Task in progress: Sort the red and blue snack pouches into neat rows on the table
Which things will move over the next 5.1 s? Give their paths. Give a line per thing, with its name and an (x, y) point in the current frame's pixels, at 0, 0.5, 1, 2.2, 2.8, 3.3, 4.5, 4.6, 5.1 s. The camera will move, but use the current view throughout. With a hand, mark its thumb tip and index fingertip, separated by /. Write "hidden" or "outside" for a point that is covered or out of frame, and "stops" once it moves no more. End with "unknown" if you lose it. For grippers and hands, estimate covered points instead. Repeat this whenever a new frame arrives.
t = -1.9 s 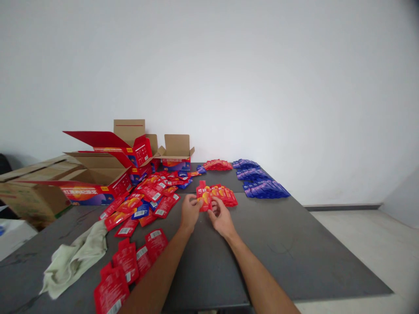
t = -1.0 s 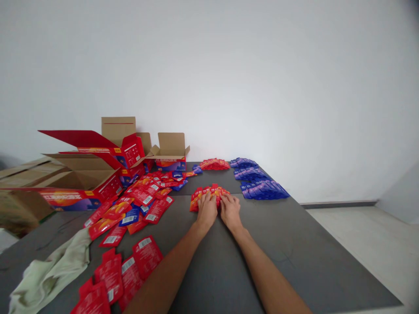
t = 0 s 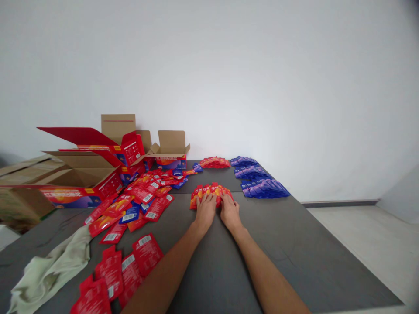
red snack pouch: hidden hidden hidden (174, 204) (202, 191) (208, 192) hidden hidden hidden
red snack pouch: (158, 207) (158, 207) (158, 207) (158, 207) (158, 207) (158, 207) (169, 208) (166, 209) (167, 202)
left hand: (215, 203)/(218, 197) (214, 203)/(214, 192) (185, 211)/(186, 201) (163, 209)/(165, 198) (199, 202)/(203, 192) (203, 202)/(205, 192) (181, 212)/(182, 204) (179, 212)/(181, 205) (170, 204)/(176, 200)
right hand: (224, 205)/(219, 196) (222, 203)/(220, 193) (195, 212)/(190, 203) (174, 223)/(175, 209) (206, 202)/(206, 192) (208, 201)/(208, 194) (197, 208)/(192, 201) (194, 212)/(189, 204) (197, 207)/(194, 196)

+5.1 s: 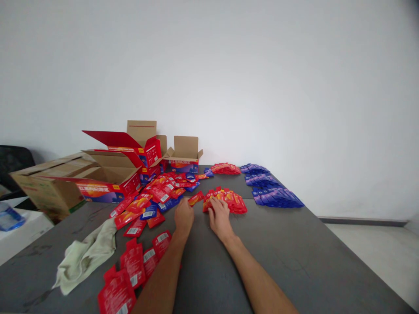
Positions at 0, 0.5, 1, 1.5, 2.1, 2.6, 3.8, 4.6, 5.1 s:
fanned row of red pouches: (226, 200) (226, 200) (226, 200) (226, 200) (226, 200) (226, 198) (228, 189) (229, 179) (228, 178)
red snack pouch: (194, 200) (211, 207) (208, 206) (220, 195) (225, 194) (224, 198) hidden hidden hidden
left hand: (187, 204)/(191, 201) (200, 203)/(201, 199) (202, 200)/(200, 201) (217, 193)/(214, 187) (220, 197)/(224, 196) (220, 214)/(220, 193) (226, 200)/(227, 190) (228, 184)/(228, 177) (227, 184)/(227, 175)
right hand: (212, 209)/(209, 199) (222, 204)/(219, 204) (217, 207)/(219, 211) (225, 203)/(227, 194) (229, 202)/(229, 200) (229, 209)/(234, 193) (235, 201)/(233, 189) (233, 187)/(234, 176) (234, 187)/(235, 175)

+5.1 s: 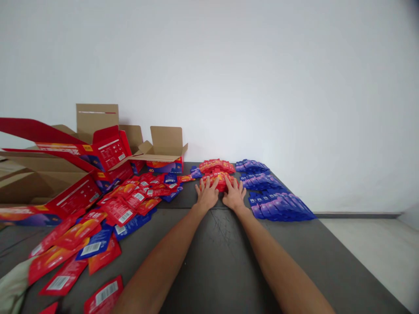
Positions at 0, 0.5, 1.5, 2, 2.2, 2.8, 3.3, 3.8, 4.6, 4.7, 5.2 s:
red snack pouch: (105, 298) (105, 298) (105, 298) outside outside (167, 283) (189, 260) (192, 251) (192, 250) (192, 250) (200, 234)
red snack pouch: outside outside outside hidden hidden hidden (149, 254) (153, 247) (143, 260) stops
red snack pouch: outside outside outside outside outside outside (154, 274) (157, 267) (146, 261) stops
left hand: (217, 191)/(218, 179) (210, 215)/(210, 198) (134, 289)/(139, 258) outside/(72, 310) outside/(97, 288) (146, 270)/(155, 252) (181, 237)/(186, 228) (185, 233)/(186, 238) (188, 241)/(196, 242) (185, 238)/(193, 238) (190, 245)/(192, 248)
right hand: (226, 194)/(228, 178) (218, 215)/(220, 194) (139, 300)/(140, 270) outside outside (144, 296)/(145, 262) (181, 258)/(182, 236) (188, 249)/(193, 226) (191, 248)/(193, 231) (192, 249)/(193, 232) (204, 237)/(202, 231)

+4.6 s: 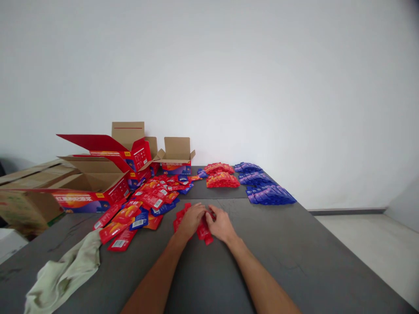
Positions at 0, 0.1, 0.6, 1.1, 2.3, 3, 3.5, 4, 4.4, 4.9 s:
red snack pouch: (205, 228) (205, 227) (210, 215) (206, 226) (202, 204) (205, 214) (201, 219) (209, 209) (218, 205) (216, 204)
left hand: (205, 211)/(210, 214) (203, 210)/(208, 211) (207, 212)/(208, 216) (206, 210)/(206, 215) (210, 217)/(207, 212) (205, 208)/(203, 213) (197, 203)/(197, 211) (201, 211)/(202, 204) (204, 225)/(210, 220) (198, 224)/(208, 219)
right hand: (208, 215)/(207, 207) (209, 215)/(207, 207) (217, 203)/(214, 203) (211, 208)/(208, 215) (208, 211)/(209, 217) (210, 208)/(211, 217) (204, 211)/(207, 220) (213, 209)/(214, 209) (223, 209)/(223, 203) (216, 216)/(215, 208)

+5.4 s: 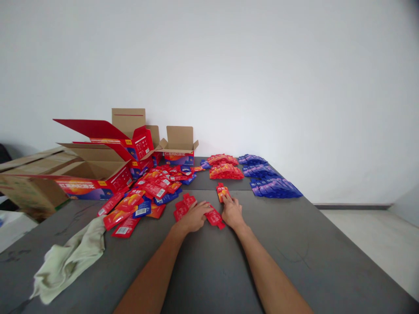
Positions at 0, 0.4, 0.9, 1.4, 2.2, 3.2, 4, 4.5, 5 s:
red snack pouch: (213, 216) (213, 199) (212, 208) (209, 217) (209, 222) (206, 204) (207, 193) (219, 191) (219, 191)
left hand: (203, 218)/(215, 211) (206, 202)/(212, 199) (210, 204)/(212, 203) (208, 200)/(206, 206) (208, 197)/(205, 206) (206, 196)/(207, 203) (210, 199)/(202, 195) (218, 198)/(218, 195) (216, 200)/(217, 198)
right hand: (226, 210)/(221, 196) (224, 200)/(218, 195) (215, 199)/(214, 203) (212, 201)/(212, 206) (209, 203)/(212, 211) (211, 201)/(212, 211) (227, 204)/(223, 196) (228, 203)/(225, 195) (225, 203)/(221, 196)

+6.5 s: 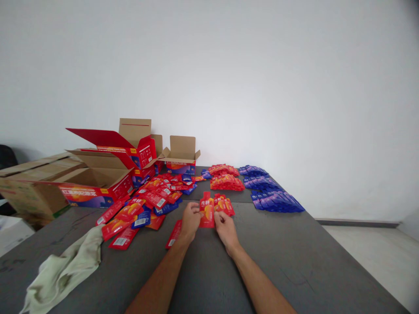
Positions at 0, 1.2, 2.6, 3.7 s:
red snack pouch: (207, 211) (206, 223) (213, 205) (218, 203)
left hand: (203, 214)/(199, 205) (205, 207)/(203, 214) (215, 216)/(219, 210) (207, 224)/(210, 213)
right hand: (216, 212)/(214, 221) (212, 217)/(212, 223) (227, 215)/(223, 209) (217, 218)/(211, 214)

